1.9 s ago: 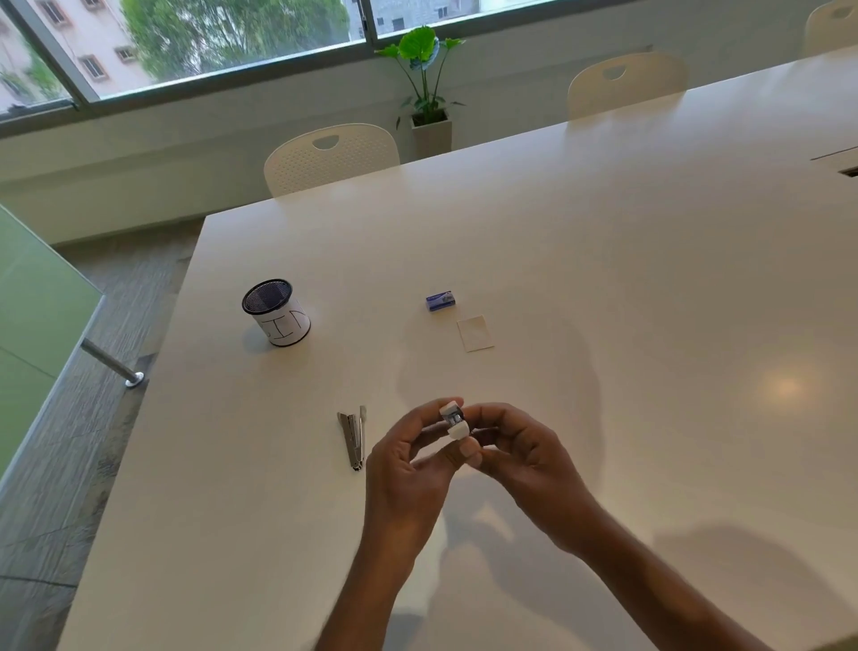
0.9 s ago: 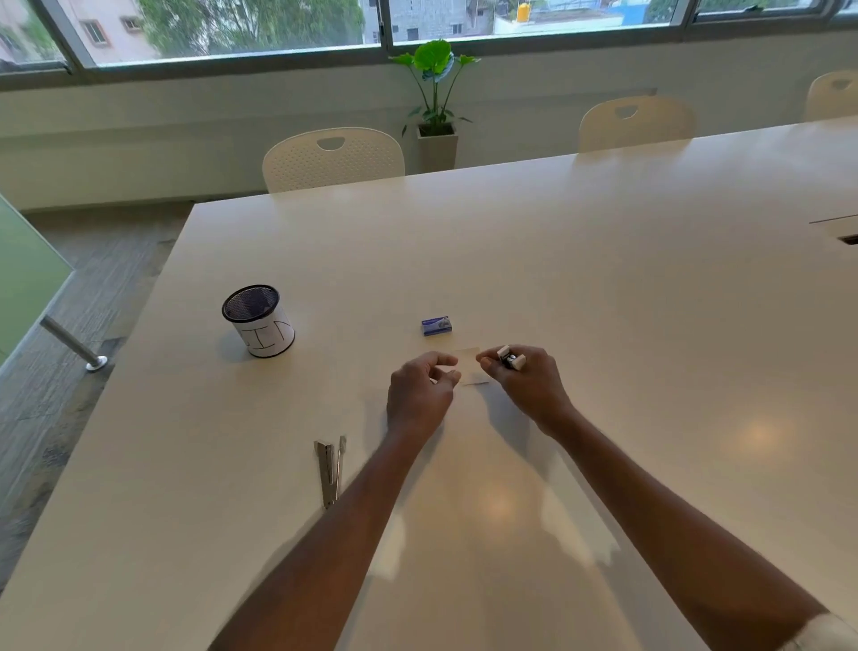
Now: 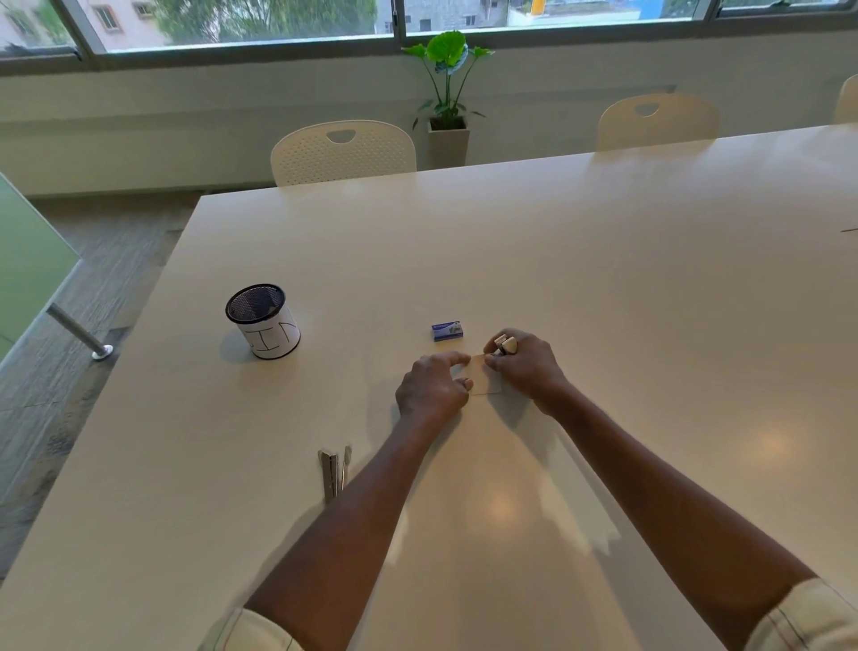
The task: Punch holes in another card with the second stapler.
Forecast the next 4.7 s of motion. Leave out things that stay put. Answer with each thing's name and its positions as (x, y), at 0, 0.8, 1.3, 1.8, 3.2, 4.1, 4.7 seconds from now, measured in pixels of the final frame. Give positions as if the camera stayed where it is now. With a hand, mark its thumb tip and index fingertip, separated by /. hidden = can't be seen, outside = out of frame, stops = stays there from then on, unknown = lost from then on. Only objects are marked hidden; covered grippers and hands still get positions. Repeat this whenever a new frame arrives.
small white stapler: (505, 345) (513, 365) (514, 407) (511, 427) (521, 431) (518, 424) (507, 412)
small beige card: (481, 376) (474, 381) (469, 424) (463, 439) (460, 455) (463, 456) (455, 446)
left hand: (468, 377)/(467, 350) (465, 385)/(456, 354) (456, 429)/(448, 390) (451, 433)/(446, 424) (458, 441)/(454, 426) (447, 428)/(444, 422) (438, 423)/(435, 416)
right hand: (493, 360)/(487, 355) (483, 373)/(478, 351) (480, 426)/(476, 399) (464, 438)/(465, 428) (469, 431)/(469, 432) (466, 426)/(471, 435) (461, 415)/(466, 425)

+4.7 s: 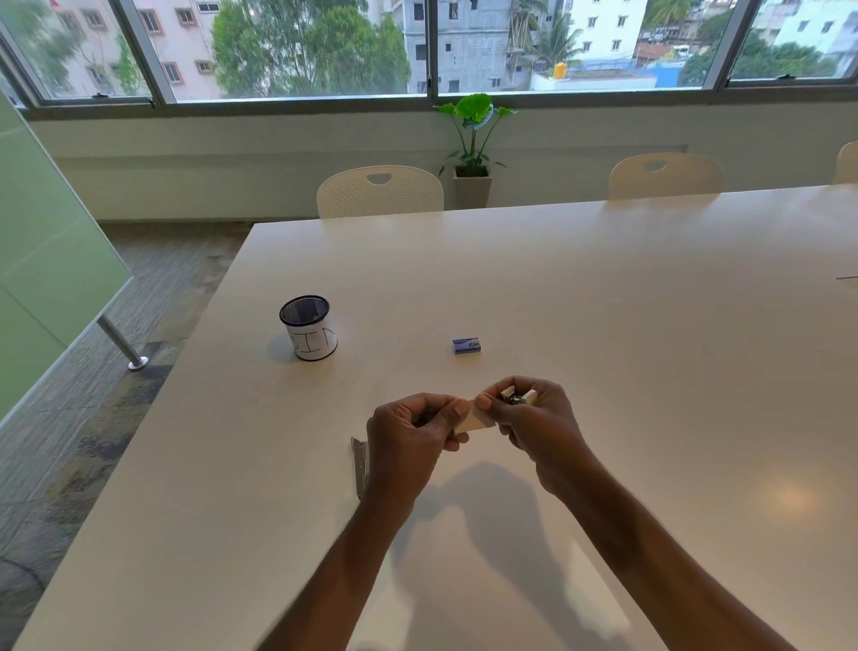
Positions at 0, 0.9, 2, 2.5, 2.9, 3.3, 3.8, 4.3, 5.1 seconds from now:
small white stapler: (516, 399) (512, 452) (483, 423) (482, 426) (482, 426) (486, 427) (484, 427) (492, 438) (514, 444)
small beige card: (473, 416) (457, 404) (464, 398) (477, 405) (477, 404) (478, 403) (476, 405) (479, 403) (462, 411)
left hand: (458, 405)/(456, 401) (442, 404)/(436, 400) (443, 405)/(441, 396) (451, 417)/(452, 407) (452, 415)/(450, 405) (449, 398)/(458, 393) (471, 414)/(467, 392) (462, 414)/(462, 405) (443, 414)/(443, 412)
right hand: (478, 401)/(481, 407) (503, 404)/(488, 424) (459, 431)/(471, 404) (464, 426)/(468, 404) (466, 421)/(467, 401) (470, 416)/(469, 400) (468, 415)/(468, 402) (473, 406)/(469, 401) (484, 409)/(476, 411)

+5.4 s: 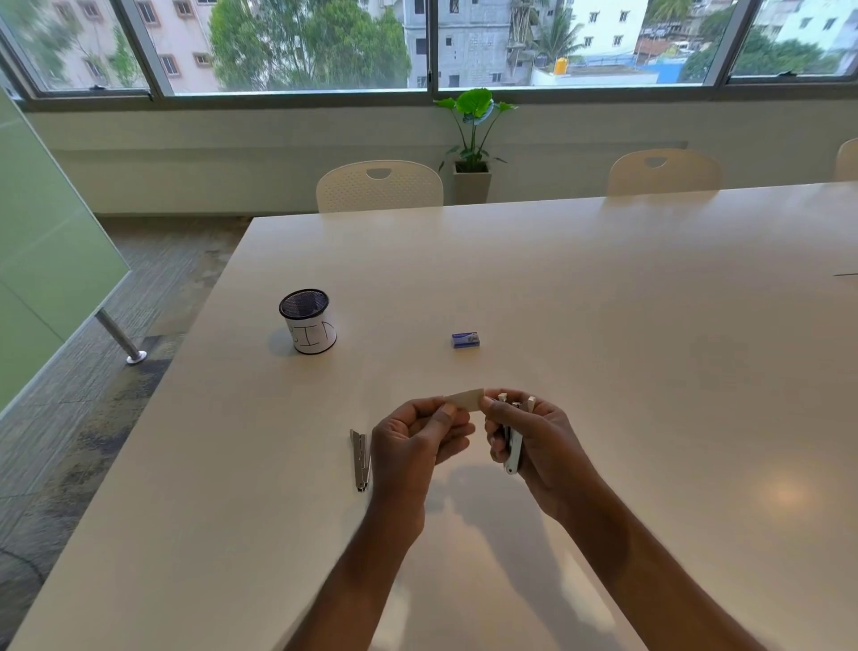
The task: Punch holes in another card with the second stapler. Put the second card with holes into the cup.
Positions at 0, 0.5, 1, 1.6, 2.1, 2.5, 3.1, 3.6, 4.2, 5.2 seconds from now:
small white stapler: (513, 436) (514, 437) (515, 430) (503, 420) (430, 319) (347, 268) (318, 281) (357, 311) (435, 389) (484, 446)
small beige card: (465, 400) (462, 411) (463, 415) (449, 403) (382, 322) (312, 282) hidden hidden hidden hidden
left hand: (447, 409)/(449, 401) (437, 422)/(447, 405) (453, 419)/(443, 403) (429, 408)/(425, 394) (340, 405)/(340, 394) (301, 414)/(307, 404) (282, 416)/(286, 407) (303, 398)/(310, 389) (440, 390)/(422, 379) (484, 447)/(484, 447)
right hand: (486, 405)/(478, 405) (480, 415)/(473, 400) (478, 417)/(476, 397) (468, 412)/(467, 395) (402, 329)/(403, 316) (328, 288)/(326, 273) (320, 298)/(311, 289) (337, 279)/(333, 299) (411, 360)/(418, 349) (489, 453)/(487, 457)

